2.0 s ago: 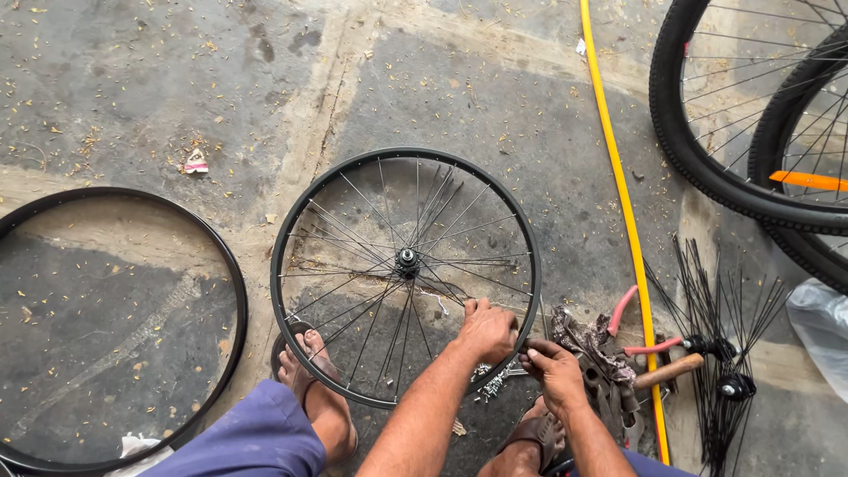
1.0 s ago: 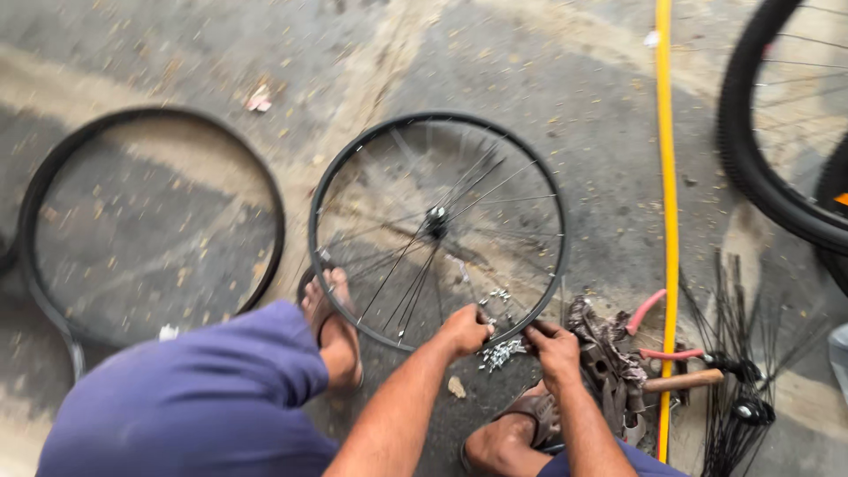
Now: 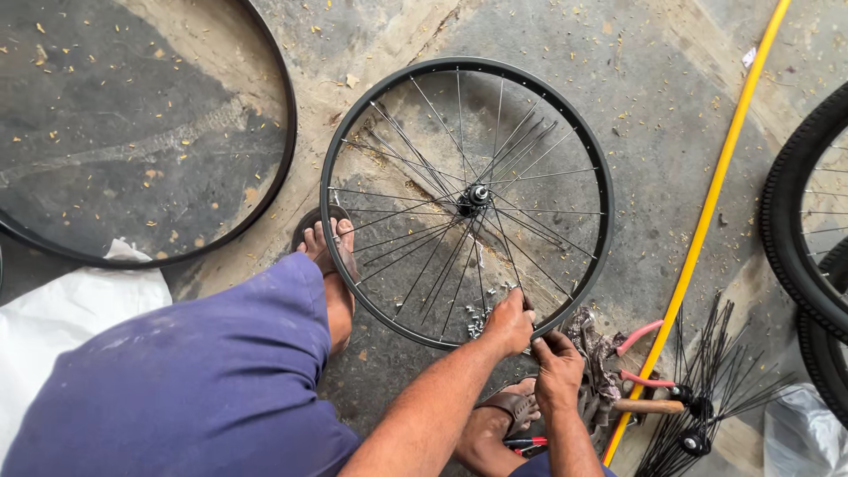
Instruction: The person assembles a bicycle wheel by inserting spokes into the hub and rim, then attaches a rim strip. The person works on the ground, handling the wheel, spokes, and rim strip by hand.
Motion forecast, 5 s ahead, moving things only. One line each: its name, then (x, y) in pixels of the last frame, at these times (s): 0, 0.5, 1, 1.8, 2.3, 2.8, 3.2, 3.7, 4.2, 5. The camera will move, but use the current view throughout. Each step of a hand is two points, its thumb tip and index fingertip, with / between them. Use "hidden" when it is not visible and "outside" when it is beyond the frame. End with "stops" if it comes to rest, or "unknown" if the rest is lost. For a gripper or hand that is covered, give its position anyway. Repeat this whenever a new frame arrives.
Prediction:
black spoked bicycle wheel: (468, 203) (462, 203) (459, 207) (458, 207) (454, 207) (450, 208) (453, 210) (470, 193) (531, 162) (526, 235)
left hand: (541, 306)/(530, 297) (540, 302)/(527, 296) (538, 335)/(548, 305) (542, 334)/(545, 311) (543, 337)/(543, 310) (537, 337)/(539, 308) (529, 324)/(534, 302) (533, 300)/(530, 266) (588, 101)/(550, 63) (563, 184)/(507, 127)
right hand: (535, 338)/(538, 330) (530, 333)/(534, 326) (522, 332)/(529, 323) (517, 333)/(524, 324) (512, 331)/(521, 321) (504, 329)/(513, 319) (499, 315)/(511, 305) (569, 275)/(567, 271) (596, 271)/(597, 263) (491, 250)/(494, 260)

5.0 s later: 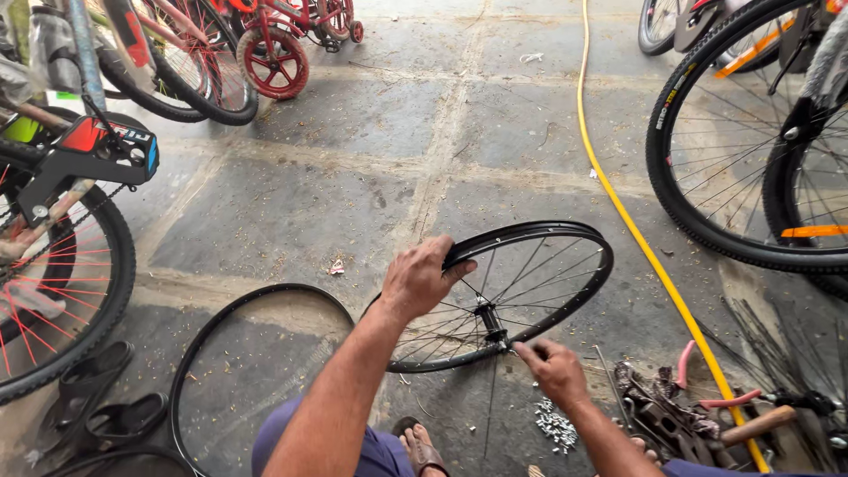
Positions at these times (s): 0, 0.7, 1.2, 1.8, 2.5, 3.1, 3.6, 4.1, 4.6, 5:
black spoked bicycle wheel: (486, 302) (477, 290) (474, 290) (476, 295) (479, 292) (477, 296) (501, 313) (496, 309) (468, 323) (477, 343)
left hand: (478, 266)/(445, 261) (469, 266)/(441, 268) (468, 262)/(441, 265) (480, 273)/(455, 271) (486, 274)/(460, 269) (471, 276)/(450, 268) (484, 329)/(478, 324) (502, 346)/(496, 326) (495, 318)/(479, 306) (477, 307)/(480, 313)
right hand: (514, 353)/(528, 364) (564, 353)/(534, 354) (541, 400)/(553, 413) (547, 334)/(540, 324) (501, 340)/(499, 336) (563, 326)/(566, 337) (513, 355)/(512, 337) (513, 346)/(518, 342) (575, 345)/(584, 342) (526, 398)/(533, 399)

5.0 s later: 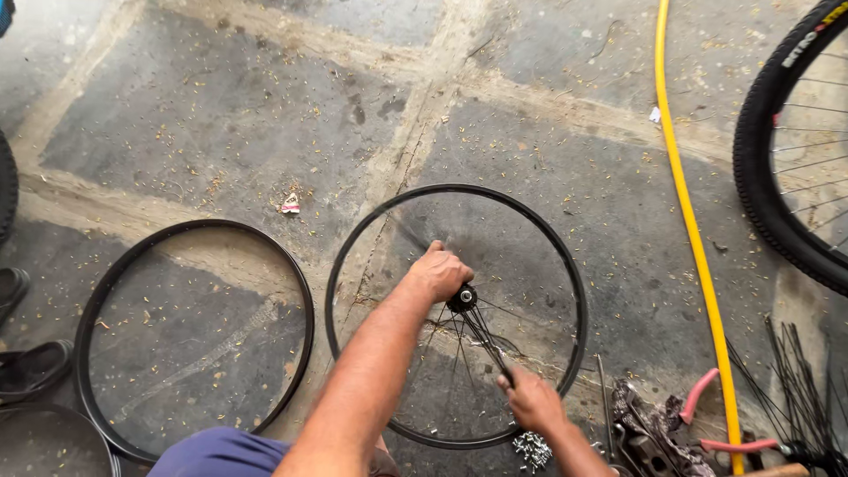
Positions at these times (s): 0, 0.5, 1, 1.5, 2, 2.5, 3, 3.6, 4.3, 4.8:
black spoked bicycle wheel: (457, 313) (470, 311) (471, 309) (474, 311) (473, 311) (472, 310) (472, 310) (472, 309) (473, 301) (473, 302)
left hand: (464, 279)/(466, 284) (465, 277)/(473, 262) (488, 332)/(456, 300) (485, 331)/(461, 297) (479, 326)/(468, 309) (473, 338)/(463, 330) (474, 334)/(467, 331) (441, 314)/(425, 298) (493, 366)/(474, 352) (489, 370)/(471, 363)
right hand: (500, 376)/(507, 374) (475, 390)/(491, 392) (496, 332)/(502, 336) (495, 332)/(503, 330) (490, 344)/(496, 343) (483, 359)/(495, 358) (459, 370)/(466, 368) (464, 382)/(463, 387) (529, 408)/(542, 427) (534, 411)/(543, 428)

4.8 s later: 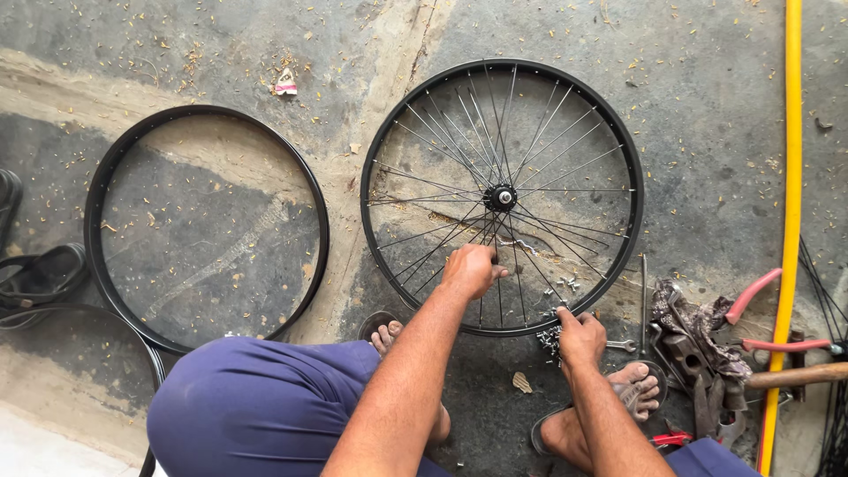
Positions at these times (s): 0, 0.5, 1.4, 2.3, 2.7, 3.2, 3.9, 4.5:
black spoked bicycle wheel: (501, 197) (502, 196) (483, 208) (464, 220) (459, 230) (461, 228) (455, 255) (447, 267)
small silver spoke nipple: hidden hidden (596, 316) (548, 330) hidden hidden hidden hidden
left hand: (518, 270)/(498, 262) (508, 285)/(496, 274) (531, 275)/(527, 262) (514, 279)/(509, 267) (512, 280)/(509, 266) (513, 278)/(509, 265) (520, 317)/(535, 298) (520, 323)/(556, 294)
right hand: (559, 306)/(566, 322) (571, 295)/(580, 309) (604, 316)/(598, 306) (560, 335)/(555, 317) (537, 337)/(537, 319) (532, 322)/(556, 297) (534, 319)/(545, 262) (524, 356)/(531, 270)

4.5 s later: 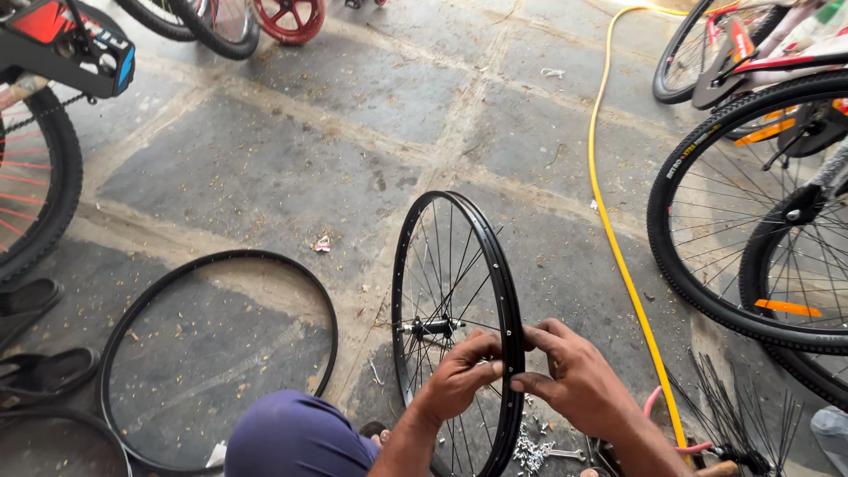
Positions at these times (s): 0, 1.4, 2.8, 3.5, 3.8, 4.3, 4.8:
black spoked bicycle wheel: (456, 331) (454, 330) (454, 328) (455, 327) (455, 326) (460, 315) (460, 310)
left hand: (504, 364)/(522, 351) (501, 356)/(516, 352) (500, 353)/(514, 357) (503, 355)/(514, 357) (505, 355)/(517, 353) (485, 358)/(475, 354) (504, 355)/(503, 351)
right hand: (509, 385)/(507, 329) (510, 380)/(507, 324) (509, 378)/(509, 325) (511, 377)/(511, 324) (512, 375)/(512, 323) (521, 345)/(521, 299) (544, 357)/(538, 348)

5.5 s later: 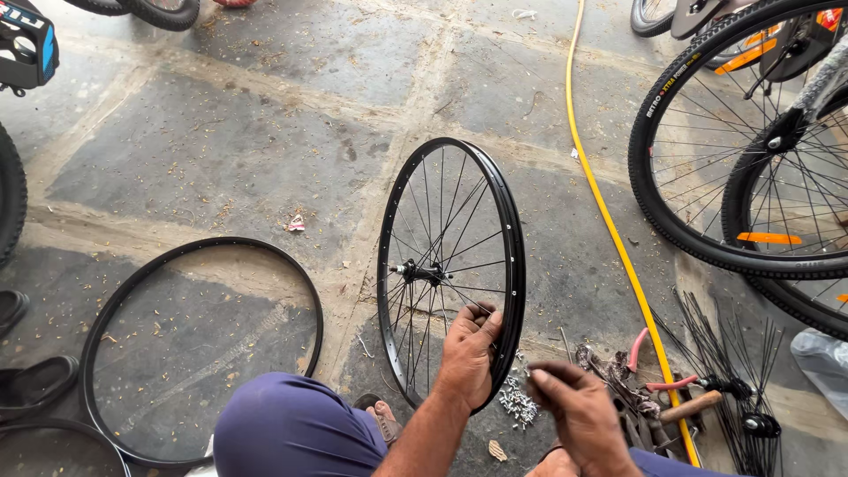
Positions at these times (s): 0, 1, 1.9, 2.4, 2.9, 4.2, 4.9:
black spoked bicycle wheel: (448, 276) (442, 273) (436, 256) (439, 252) (427, 248) (443, 272) (426, 261)
left hand: (494, 313)/(492, 308) (486, 310)/(484, 302) (471, 330)/(465, 313) (468, 338)/(460, 317) (451, 327)/(447, 312) (486, 298)/(489, 301) (392, 284)/(388, 280)
right hand: (543, 377)/(536, 369) (505, 333)/(509, 316) (528, 420)/(525, 405) (506, 425)/(520, 399) (508, 435)/(498, 421) (515, 248)/(508, 258) (448, 215)/(462, 226)

